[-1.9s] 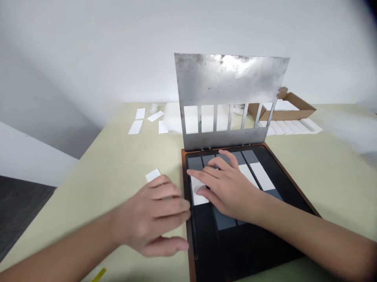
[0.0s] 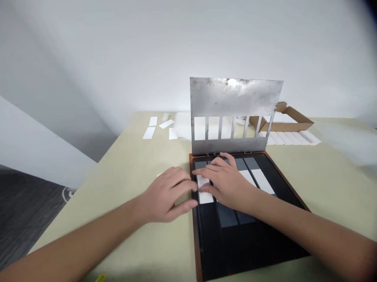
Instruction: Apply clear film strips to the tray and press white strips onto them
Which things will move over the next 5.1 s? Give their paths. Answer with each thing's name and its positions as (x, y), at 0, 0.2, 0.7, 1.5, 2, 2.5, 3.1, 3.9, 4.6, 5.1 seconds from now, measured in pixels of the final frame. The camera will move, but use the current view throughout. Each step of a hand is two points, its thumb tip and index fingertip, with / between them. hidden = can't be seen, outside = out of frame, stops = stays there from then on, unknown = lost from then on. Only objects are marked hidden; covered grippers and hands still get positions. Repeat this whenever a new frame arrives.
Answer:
left hand: (195, 207)/(197, 196) (200, 243)/(207, 216) (197, 220)/(209, 204) (192, 232)/(202, 206) (197, 214)/(206, 194) (192, 212)/(201, 197) (197, 220)/(208, 203) (196, 216)/(206, 202) (195, 211)/(205, 203) (196, 212)/(206, 202)
right hand: (202, 186)/(195, 175) (202, 182)/(195, 176) (202, 195)/(195, 174) (201, 184)/(194, 173) (205, 191)/(194, 172) (203, 186)/(194, 174) (200, 180)/(202, 166) (212, 184)/(209, 189) (209, 183)/(208, 189) (205, 191)/(213, 200)

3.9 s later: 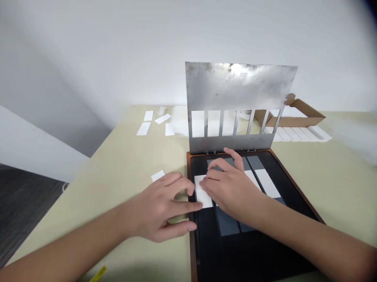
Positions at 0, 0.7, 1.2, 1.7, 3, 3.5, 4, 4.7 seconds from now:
clear film strip: (202, 190) (202, 191) (201, 190) (203, 182) stops
left hand: (192, 224)/(204, 208) (192, 217)/(203, 208) (193, 218)/(204, 208) (196, 224)/(205, 214) (214, 239)/(221, 214) (216, 253)/(222, 218) stops
right hand: (211, 186)/(208, 191) (208, 185)/(206, 192) (203, 195)/(212, 205) (238, 177)/(235, 183) (228, 201)/(220, 189) (228, 201)/(221, 193) (227, 200)/(223, 194) (228, 203)/(224, 195)

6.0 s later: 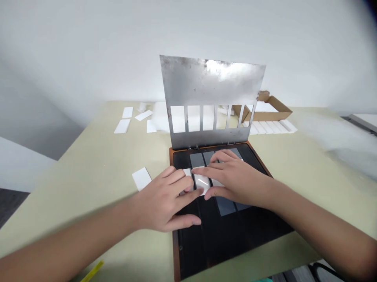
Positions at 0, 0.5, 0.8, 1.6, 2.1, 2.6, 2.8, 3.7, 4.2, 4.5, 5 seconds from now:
left hand: (201, 221)/(204, 193) (198, 214)/(201, 192) (196, 230)/(204, 204) (193, 235)/(204, 204) (197, 239)/(205, 207) (197, 244)/(205, 210) (196, 246)/(204, 210) (194, 255)/(207, 212) (196, 253)/(207, 212) (196, 255)/(206, 211) (196, 259)/(206, 212)
right hand: (205, 195)/(195, 172) (201, 204)/(190, 173) (197, 191)/(190, 175) (207, 173)/(191, 172) (208, 195)/(191, 169) (208, 194)/(191, 170) (208, 194)/(190, 170) (208, 194)/(190, 171) (208, 193)/(189, 172) (209, 195)/(190, 172) (211, 193)/(193, 162)

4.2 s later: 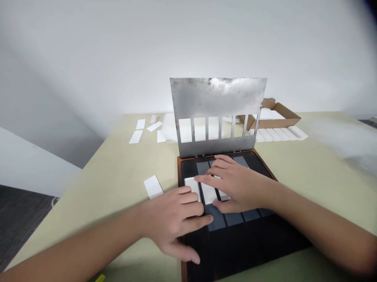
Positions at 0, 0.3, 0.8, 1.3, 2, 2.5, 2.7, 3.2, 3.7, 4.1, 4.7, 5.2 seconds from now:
left hand: (204, 261)/(214, 220) (204, 263)/(214, 219) (203, 267)/(213, 220) (204, 261)/(213, 218) (204, 260)/(213, 217) (205, 260)/(213, 218) (206, 249)/(215, 206) (205, 257)/(218, 216) (203, 275)/(222, 230) (205, 275)/(212, 224) (204, 264)/(206, 221) (205, 270)/(210, 225)
right hand: (215, 201)/(196, 180) (216, 203)/(197, 180) (218, 201)/(200, 170) (219, 204)/(209, 173) (220, 203)/(210, 177) stops

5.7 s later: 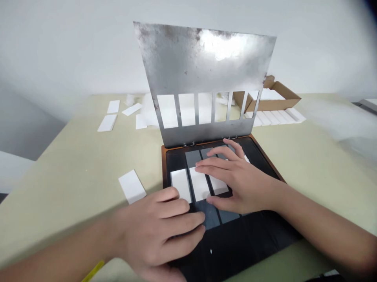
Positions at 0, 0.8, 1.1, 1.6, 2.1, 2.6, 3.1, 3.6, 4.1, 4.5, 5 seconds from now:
left hand: outside/(203, 233) outside/(204, 232) outside/(205, 233) (195, 281)/(204, 217) outside/(207, 231) (195, 245)/(202, 194) (194, 272)/(206, 217) (192, 243)/(201, 204) (194, 229)/(199, 196) (196, 258)/(207, 215) (199, 239)/(209, 205)
right hand: (209, 199)/(197, 172) (208, 197)/(196, 176) (208, 198)/(200, 182) (210, 215)/(197, 180) (205, 204)/(199, 180) (203, 214)/(198, 179) (204, 191)/(196, 174) (207, 187)/(196, 173) (198, 202)/(195, 173) (198, 194)/(197, 177) (208, 175)/(195, 176)

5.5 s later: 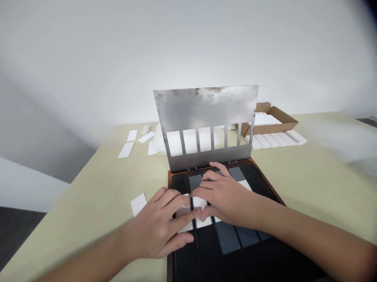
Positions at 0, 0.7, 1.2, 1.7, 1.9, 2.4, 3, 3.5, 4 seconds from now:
clear film strip: (201, 204) (201, 202) (202, 208) (202, 208) (203, 208) (203, 208) (204, 210) (203, 210) (219, 202)
left hand: (190, 238)/(201, 213) (194, 249)/(206, 227) (193, 244)/(203, 227) (191, 241)/(201, 226) (191, 239)/(201, 226) (192, 239)/(200, 227) (193, 238)/(201, 228) (196, 241)/(204, 230) unknown
right hand: (198, 219)/(196, 201) (196, 200)/(197, 187) (202, 199)/(204, 202) (207, 201)/(207, 206) (209, 201)/(206, 206) (209, 202)/(208, 206) (208, 201)/(207, 206) (207, 229)/(220, 235) (233, 187)/(224, 182)

